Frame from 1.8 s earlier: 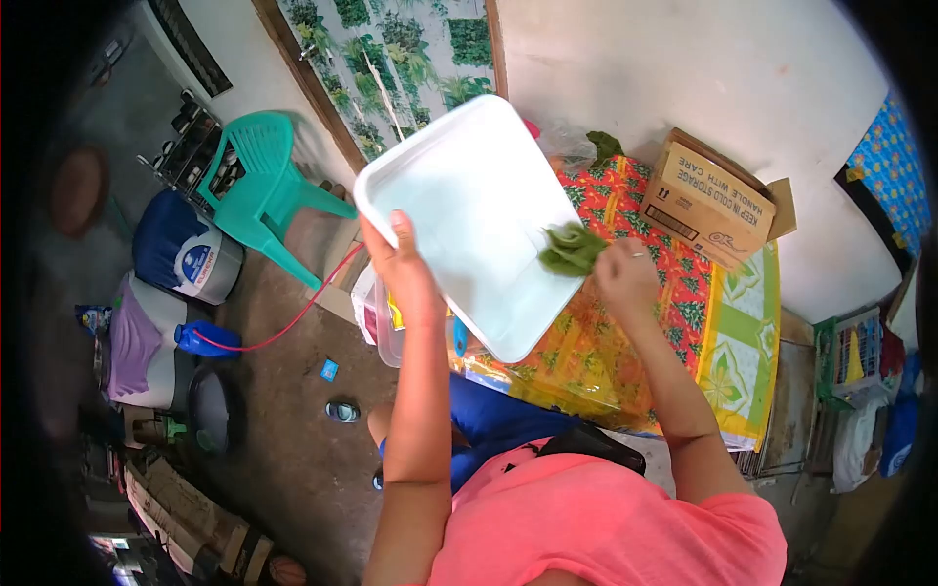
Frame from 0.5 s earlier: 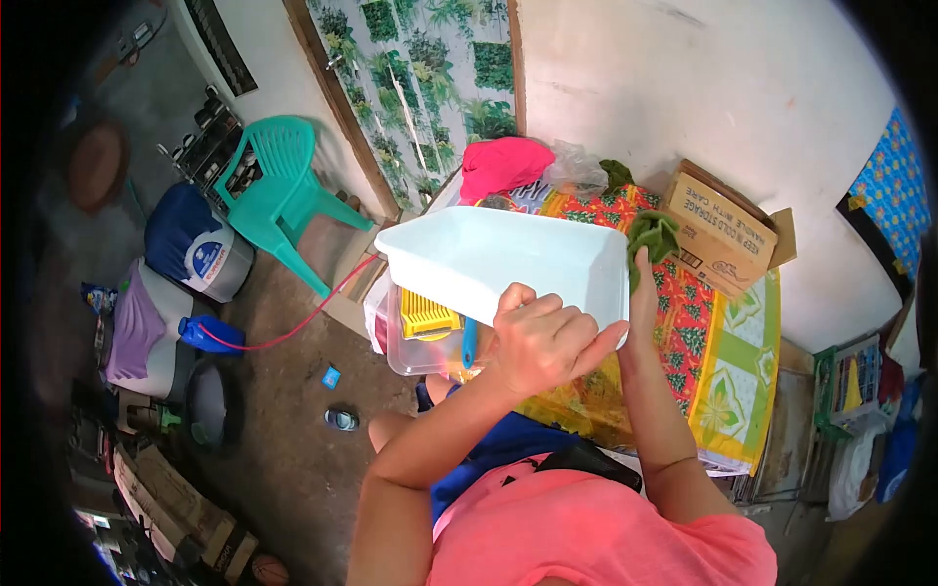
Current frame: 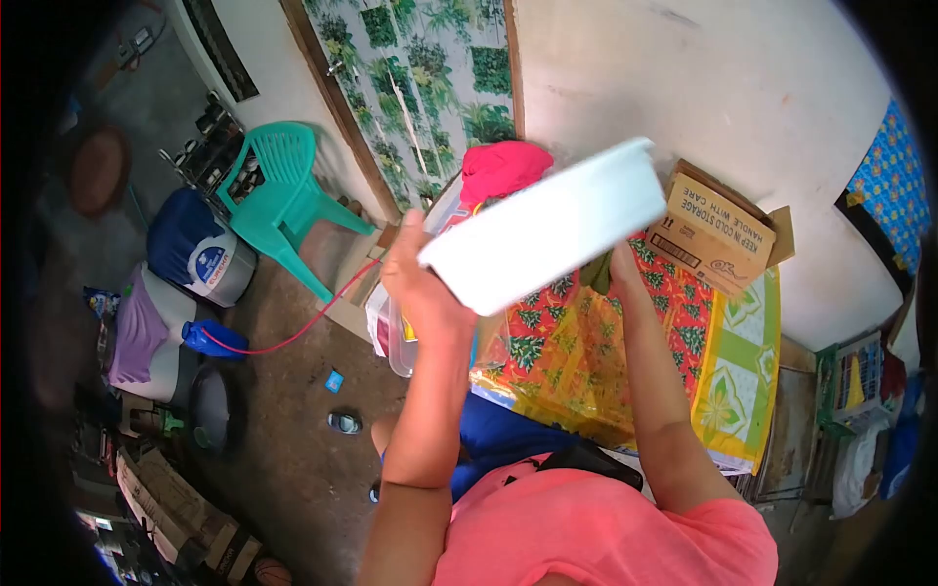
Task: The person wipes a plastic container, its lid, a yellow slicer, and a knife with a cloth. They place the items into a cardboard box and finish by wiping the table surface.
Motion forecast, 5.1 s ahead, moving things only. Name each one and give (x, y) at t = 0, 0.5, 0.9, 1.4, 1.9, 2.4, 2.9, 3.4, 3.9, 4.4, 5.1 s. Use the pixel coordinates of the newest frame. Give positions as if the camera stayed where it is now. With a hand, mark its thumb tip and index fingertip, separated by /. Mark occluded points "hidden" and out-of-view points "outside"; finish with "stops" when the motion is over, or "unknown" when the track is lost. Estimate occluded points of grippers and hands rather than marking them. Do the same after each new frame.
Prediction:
white plastic tray: (545, 226) (502, 226) (526, 255) (546, 252) (532, 231) (515, 229) (539, 259) (499, 216) (497, 216) (548, 306) (510, 221)
green wiping cloth: (596, 272) (621, 238) (625, 201) (630, 190) (494, 341) (533, 277) (607, 229) (568, 282) (524, 351) (552, 214) (600, 292)
left hand: (410, 221)/(439, 233) (395, 268)/(417, 250) (461, 216)/(443, 182) (467, 197)/(477, 217) (452, 202)/(472, 212) (435, 208)/(458, 204) (467, 226)/(492, 224) (402, 216)/(420, 199) (393, 230)/(415, 222) (502, 263)/(509, 276) (407, 219)/(436, 227)
right hand: (607, 222)/(588, 223) (630, 192)/(591, 194) (612, 142)/(586, 172) (636, 159)/(616, 175) (505, 369)/(497, 361) (516, 327)/(513, 293) (589, 246)/(597, 222) (559, 303)/(561, 288) (543, 338)/(532, 318) (571, 245)/(565, 225) (614, 248)/(595, 245)

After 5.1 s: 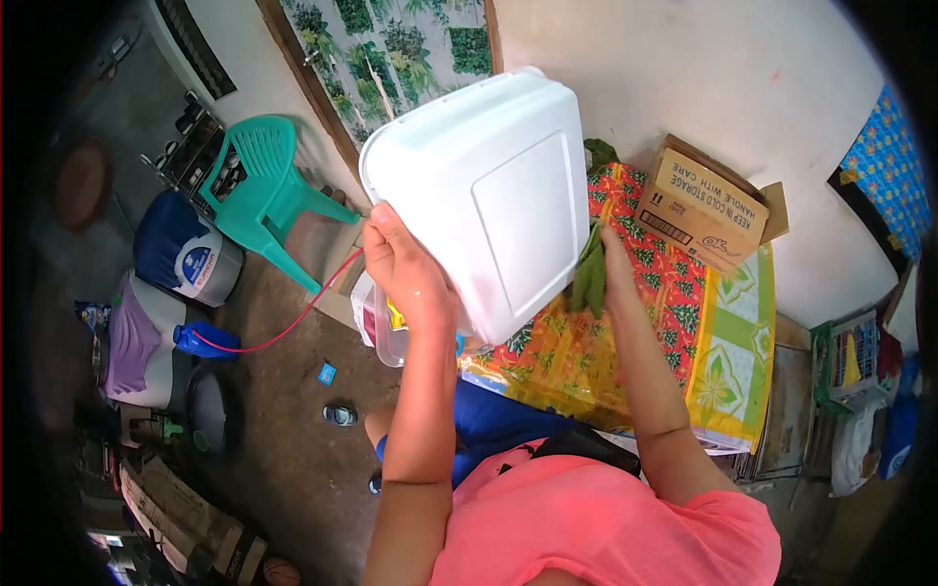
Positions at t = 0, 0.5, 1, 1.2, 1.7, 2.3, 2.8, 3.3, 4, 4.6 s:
white plastic tray: (484, 202) (610, 199) (634, 300) (611, 309) (604, 304) (606, 309) stops
green wiping cloth: (589, 272) (549, 319) (703, 362) (720, 349) (646, 286) (578, 326) (582, 372) (564, 343) (557, 206) (608, 173)
left hand: (380, 206)/(411, 212) (547, 214)/(533, 220) (612, 341)/(609, 317) (576, 366)/(576, 345) (561, 367)/(547, 333) (551, 360)/(545, 332) (550, 356)/(539, 333) (499, 319)/(507, 312) (490, 309)/(493, 301) (378, 285)/(362, 277)
right hand: (602, 226)/(582, 224) (550, 276)/(520, 279) (723, 328)/(705, 317) (744, 322)/(729, 321) (650, 258)/(659, 246) (567, 339)/(560, 320) (568, 365)/(550, 365) (572, 331)/(555, 312) (564, 184)/(571, 164) (619, 150)/(634, 147)

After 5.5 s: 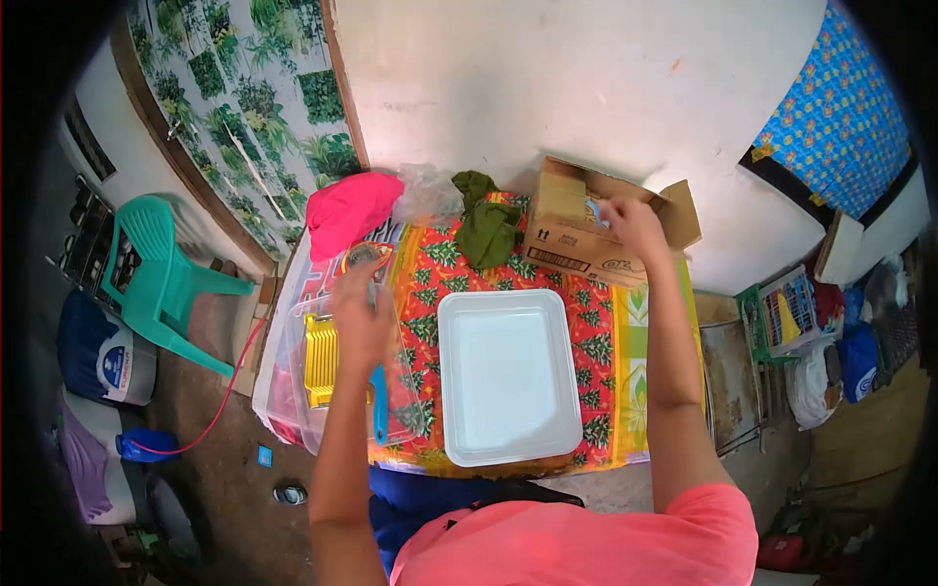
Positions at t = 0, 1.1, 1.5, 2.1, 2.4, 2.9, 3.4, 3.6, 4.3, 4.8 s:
blue and yellow OK carton: hidden (594, 217) (605, 212) (520, 219) (426, 245) (440, 247) (443, 246) (428, 237) stops
blue and yellow OK carton: hidden hidden hidden hidden hidden hidden (575, 225) (609, 188) (460, 253) (457, 237)
left hand: (388, 291)/(374, 263) (544, 291)/(558, 248) (545, 299)/(551, 256) (517, 229)/(494, 208) (429, 262)/(403, 244) (440, 273)/(420, 258) (447, 270)/(423, 242) (457, 252)/(441, 238) (457, 265)/(434, 242) (458, 257)/(442, 239)
right hand: (600, 208)/(605, 214) (574, 219)/(578, 222) (609, 198)/(608, 203) (547, 225)/(546, 207) (576, 224)/(581, 222) (550, 208)/(549, 209) (576, 193)/(583, 194) (610, 185)/(629, 184) (585, 195)/(589, 194) (549, 208)/(555, 206)

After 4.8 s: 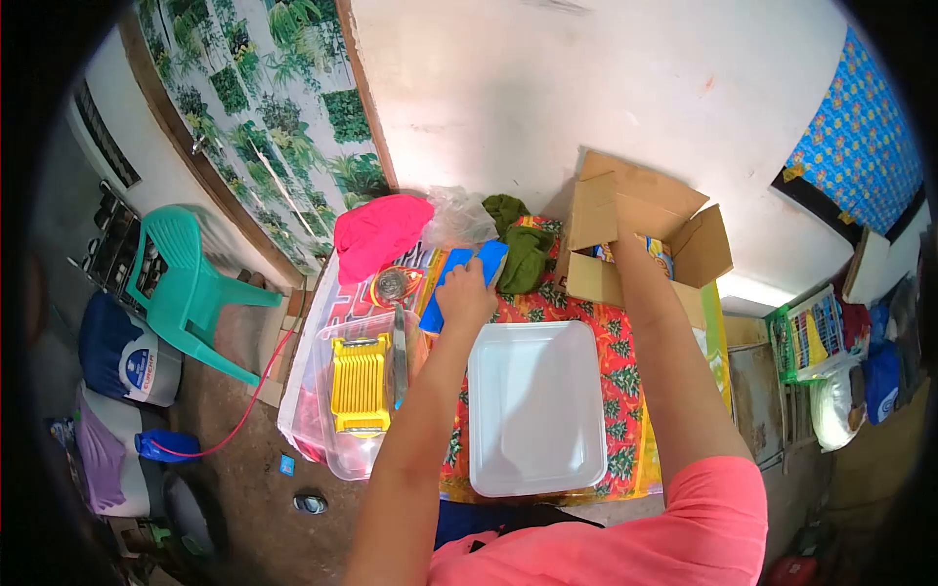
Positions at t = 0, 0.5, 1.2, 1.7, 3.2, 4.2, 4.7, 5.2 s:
brown cardboard box: (639, 242) (639, 242) (639, 239) (640, 239) (636, 237) (641, 259) (651, 261) (651, 261)
blue and yellow OK carton: (488, 267) (488, 264) (484, 301) stops
blue and yellow OK carton: hidden hidden hidden (609, 245) (603, 241) (636, 243) (511, 292) (464, 280)
left hand: (489, 286)/(473, 269) (494, 289)/(478, 274) (605, 290)/(606, 262) (602, 290)/(572, 232) (596, 290)/(573, 232) (575, 314)/(559, 255) (466, 297)/(454, 269) (432, 285)/(427, 285)
right hand: (581, 233)/(587, 231) (576, 231)/(581, 227) (608, 243)/(609, 236) (607, 244)/(607, 225) (607, 240)/(606, 223) (641, 251)/(665, 226) (536, 252)/(538, 257) (497, 279)/(498, 248)

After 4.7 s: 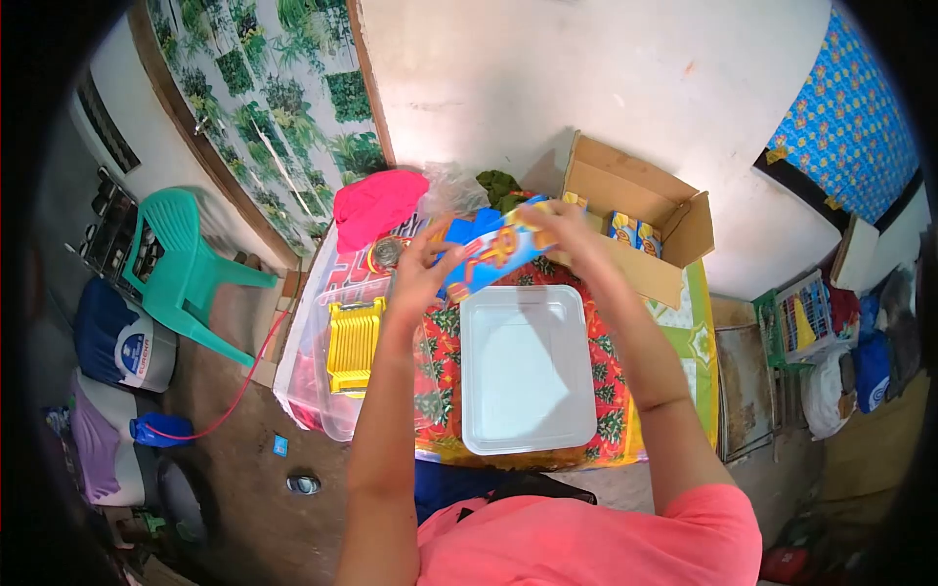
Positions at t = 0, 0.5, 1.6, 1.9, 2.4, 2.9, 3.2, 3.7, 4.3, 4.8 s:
brown cardboard box: (633, 220) (633, 220) (624, 215) (627, 219) (623, 222) (618, 219) (622, 210) (622, 216) (623, 220) (681, 228)
blue and yellow OK carton: (501, 248) (458, 244) stops
left hand: (460, 249)/(448, 227) (427, 250)/(422, 251) (597, 262)/(583, 222) (603, 264)/(586, 223) (581, 298)/(585, 233) (571, 269)/(572, 224) (578, 221)/(569, 198) (569, 266)/(568, 221) (565, 262)/(544, 216) (545, 254)/(539, 235)
right hand: (524, 207)/(526, 216) (488, 237)/(489, 209) (632, 167)/(632, 150) (687, 214)/(711, 212) (677, 179)/(702, 174) (644, 190)/(657, 181) (617, 257)/(631, 231) (624, 208)/(640, 183) (593, 245)/(622, 198) (677, 256)/(694, 219)

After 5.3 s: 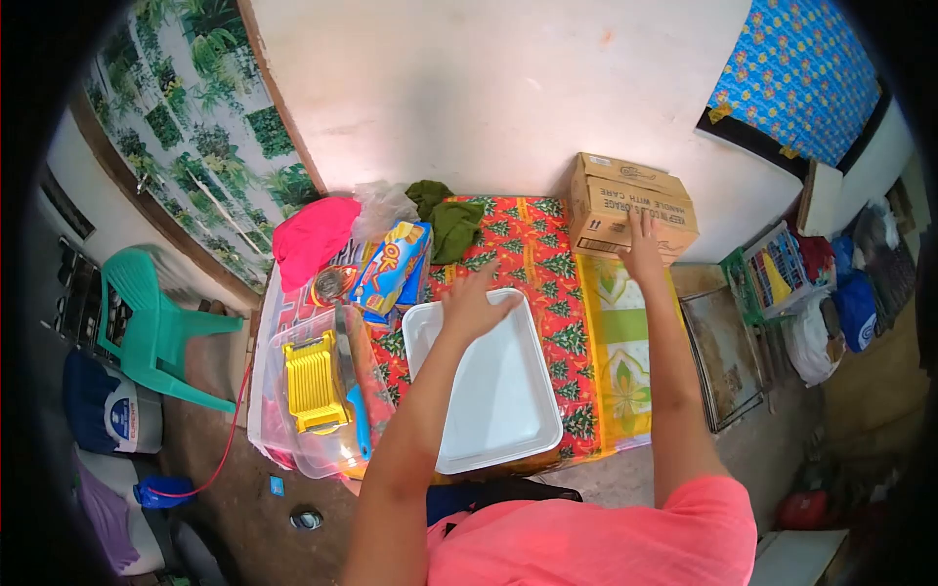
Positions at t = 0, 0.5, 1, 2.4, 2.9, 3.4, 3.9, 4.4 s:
blue and yellow OK carton: (372, 316) (372, 316) (372, 316) (386, 272) stops
blue and yellow OK carton: (413, 278) (413, 278) (413, 278) (416, 255) (450, 231) (550, 204) stops
blue and yellow OK carton: (390, 268) (390, 268) (380, 283) (516, 235) stops
left hand: (505, 292)/(492, 279) (420, 345)/(397, 315) (422, 371)/(407, 344) (402, 296)/(367, 276) (398, 308)/(368, 286) stops
right hand: (621, 247)/(633, 212) (496, 277)/(496, 263) (404, 273)/(373, 263) (393, 271)/(440, 228) (455, 226)/(488, 204) (542, 221)/(550, 202) (527, 236)/(531, 214) (550, 249)/(541, 209)

